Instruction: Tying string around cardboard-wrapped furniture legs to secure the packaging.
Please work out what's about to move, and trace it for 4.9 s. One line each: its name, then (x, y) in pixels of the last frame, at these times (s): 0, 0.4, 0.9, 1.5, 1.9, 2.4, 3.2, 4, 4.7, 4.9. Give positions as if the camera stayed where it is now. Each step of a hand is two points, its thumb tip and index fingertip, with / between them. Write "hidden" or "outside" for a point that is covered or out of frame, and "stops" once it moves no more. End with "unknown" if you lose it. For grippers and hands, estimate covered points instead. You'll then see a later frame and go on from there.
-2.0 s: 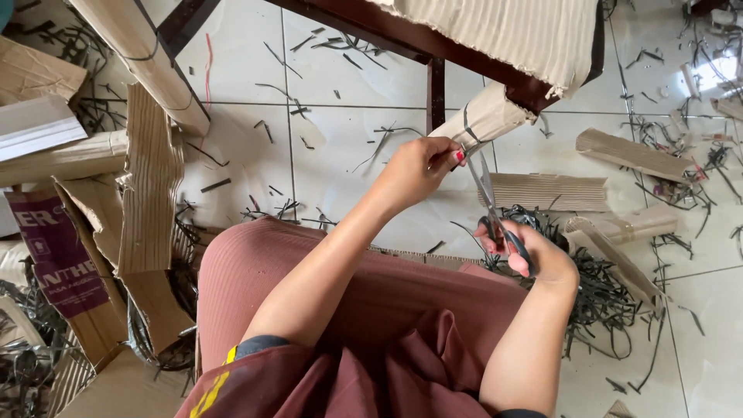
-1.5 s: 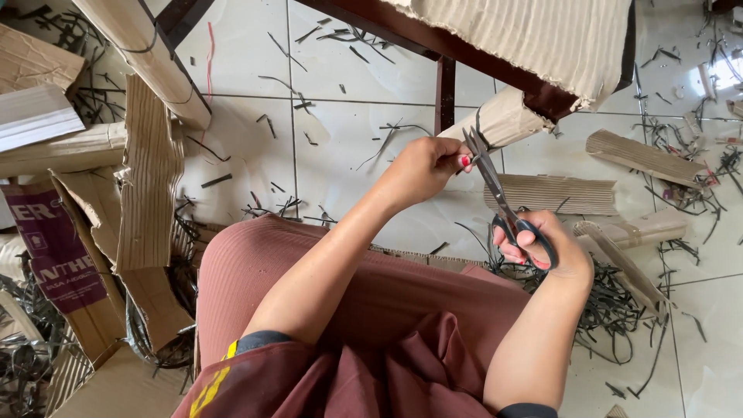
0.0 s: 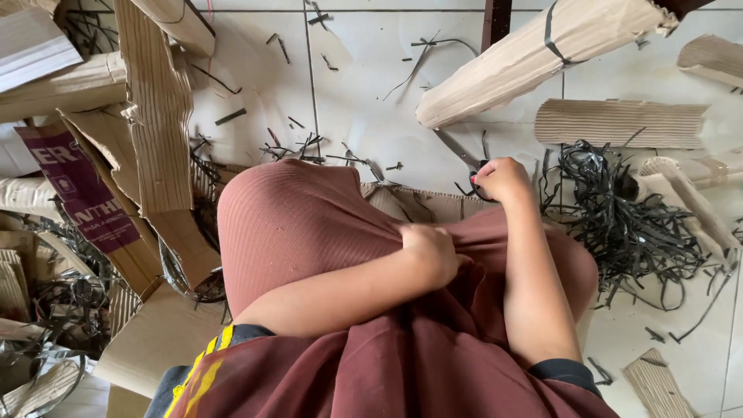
scissors with black and red handles: (468, 161) (472, 157) (485, 169) stops
black plastic string: hidden hidden (397, 181) (473, 144) (464, 131) (480, 123) (460, 106) (453, 84) (503, 137) (503, 148)
left hand: (471, 255)/(442, 247) (464, 254)/(436, 221) (447, 259)/(433, 224) (475, 162)/(445, 167) (475, 126)/(475, 134) (493, 134)/(488, 149) (451, 93)/(474, 103) (456, 89)/(479, 101) (494, 147)/(492, 170) (494, 149)/(490, 176)
right hand: (483, 184)/(480, 181) (482, 200)/(476, 195) (406, 191)/(412, 187) (465, 149)/(470, 157) (456, 188)/(462, 184) (496, 140)/(507, 133) (585, 143)/(560, 167) (509, 160)/(502, 171) (511, 125)/(510, 151) (530, 129)/(506, 140)

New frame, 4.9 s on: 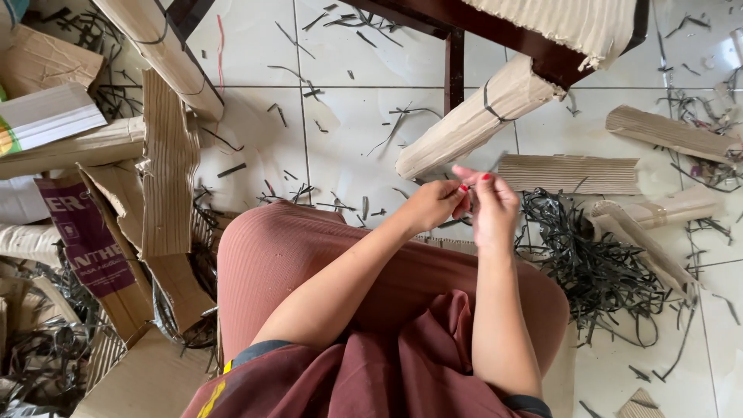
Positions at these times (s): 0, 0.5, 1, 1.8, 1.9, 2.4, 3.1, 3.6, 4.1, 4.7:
black plastic string: (470, 187) (455, 176) (474, 170) (459, 99) (449, 100) (432, 114) (453, 144) (459, 146) (472, 148) (463, 157)
left hand: (463, 188)/(462, 211) (460, 172)/(463, 173) (452, 150)/(456, 144) (431, 105)/(448, 114) (433, 108)/(455, 109) (404, 114)/(409, 99) (451, 179)/(451, 162) (454, 162)/(460, 158) (454, 155)/(468, 152) (458, 152)/(451, 154)
right hand: (489, 171)/(472, 180) (449, 184)/(444, 187) (506, 181)/(508, 176) (510, 123)/(506, 123) (500, 128)/(494, 133) (495, 138)/(487, 142) (469, 156)/(464, 155) (467, 160)/(460, 169) (471, 163)/(473, 164) (454, 162)/(457, 172)

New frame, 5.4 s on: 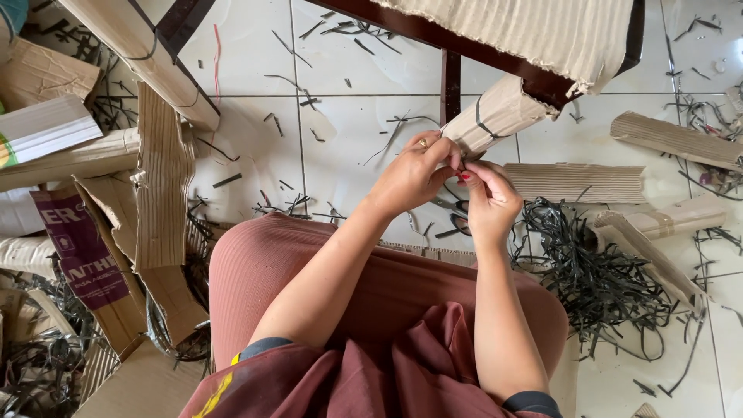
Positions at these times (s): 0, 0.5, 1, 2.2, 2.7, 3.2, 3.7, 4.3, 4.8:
black plastic string: (466, 161) (468, 166) (446, 156) (456, 168) (462, 161) (448, 149) stops
left hand: (461, 172)/(453, 163) (460, 181)/(454, 163) (456, 182)/(452, 181) (442, 149)/(446, 161) (451, 142)/(454, 152) (419, 131)/(425, 141) (449, 153)/(436, 141) (442, 143)/(440, 146) (441, 178)/(437, 172)
right hand: (464, 167)/(465, 163) (467, 170)/(464, 180) (459, 175)/(452, 181) (467, 182)/(463, 193) (473, 176)/(465, 190) (471, 156)/(469, 164) (466, 149)/(466, 168) stops

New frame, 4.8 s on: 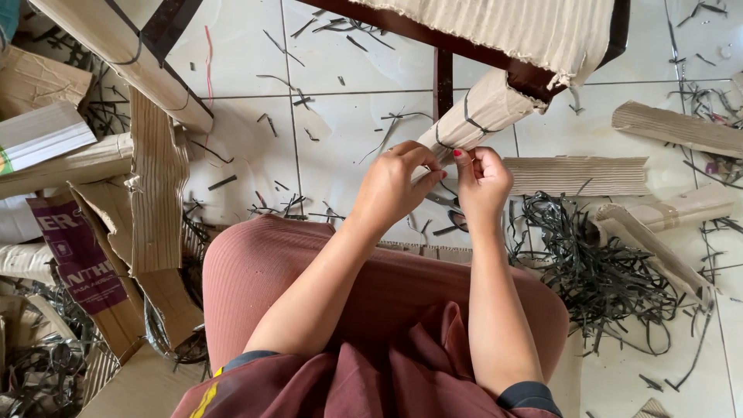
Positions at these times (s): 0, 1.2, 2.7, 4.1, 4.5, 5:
black plastic string: (442, 145) (444, 147) (459, 158) stops
left hand: (435, 177)/(431, 171) (442, 148)/(434, 141) (454, 153)/(449, 153) (449, 156)/(446, 149) (447, 156)/(450, 148) (445, 162)/(452, 145)
right hand: (458, 147)/(459, 162) (459, 148)/(459, 162) (463, 168)/(465, 168) (455, 155)/(452, 160) stops

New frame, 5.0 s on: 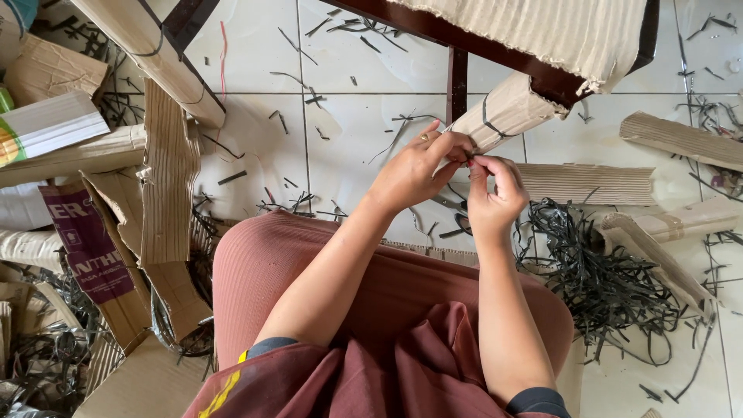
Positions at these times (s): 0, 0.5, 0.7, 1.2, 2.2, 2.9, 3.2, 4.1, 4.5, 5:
black plastic string: (469, 159) (468, 157) (469, 157) (469, 161) (462, 158) stops
left hand: (458, 164)/(467, 147) (458, 165)/(467, 144) (457, 166)/(465, 145) (458, 164)/(464, 147) (454, 166)/(457, 145) (449, 168)/(434, 138) (449, 166)/(430, 147) (456, 162)/(452, 156) (456, 166)/(458, 165) (455, 164)/(459, 161)
right hand: (472, 155)/(474, 159) (469, 160)/(463, 161) (469, 160)/(467, 160) (468, 159)/(471, 162) (463, 162)/(461, 163) (463, 163)/(461, 170) (459, 165)/(460, 172) (457, 165)/(461, 169) (453, 166)/(457, 163) (461, 165)/(459, 164)

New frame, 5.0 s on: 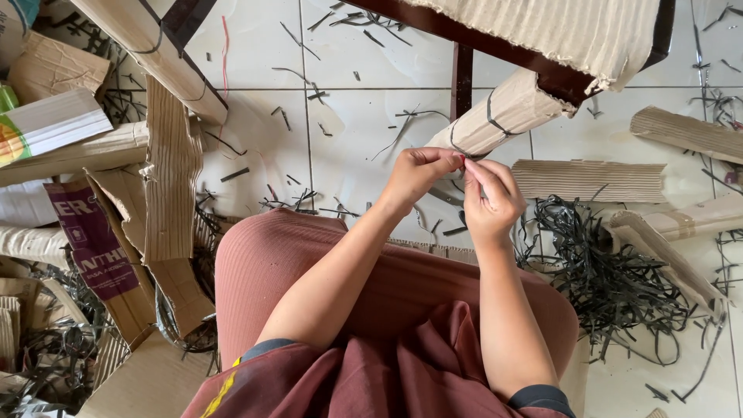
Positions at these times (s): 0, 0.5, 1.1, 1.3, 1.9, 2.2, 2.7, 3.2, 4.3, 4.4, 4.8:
black plastic string: (462, 152) (465, 154) (466, 153) (464, 153) (465, 152) (465, 152) (464, 153) (463, 153) (458, 150) (458, 154) (458, 167)
left hand: (461, 160)/(465, 157) (459, 156)/(461, 160) (464, 154)/(464, 155) (463, 152)/(464, 153) (463, 152)/(465, 154) (463, 157)/(465, 160) (463, 167)/(458, 162) (461, 164)/(462, 159) (452, 174)/(453, 173) (458, 174)/(458, 176) (452, 180)/(453, 172)
right hand: (466, 162)/(464, 161) (492, 160)/(490, 164) (465, 167)/(468, 174) (460, 167)/(462, 173) (464, 161)/(465, 167) (475, 154)/(476, 155) (480, 155)/(475, 163) (472, 157)/(469, 165) (450, 176)/(468, 183) (451, 178)/(465, 186) (477, 216)/(478, 207)

